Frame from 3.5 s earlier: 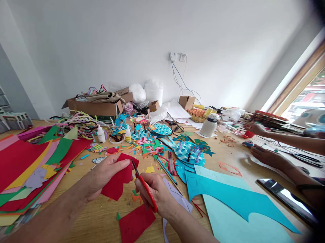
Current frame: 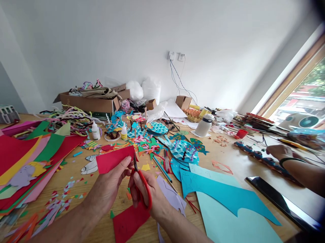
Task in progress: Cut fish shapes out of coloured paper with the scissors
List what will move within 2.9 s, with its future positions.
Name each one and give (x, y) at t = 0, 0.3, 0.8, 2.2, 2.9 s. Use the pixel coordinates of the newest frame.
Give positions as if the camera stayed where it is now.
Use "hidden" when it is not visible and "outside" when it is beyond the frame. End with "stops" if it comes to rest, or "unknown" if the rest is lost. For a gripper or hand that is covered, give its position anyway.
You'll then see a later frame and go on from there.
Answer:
red paper piece with scalloped edge: (114, 160) (114, 160) (114, 160) (114, 156) (115, 152)

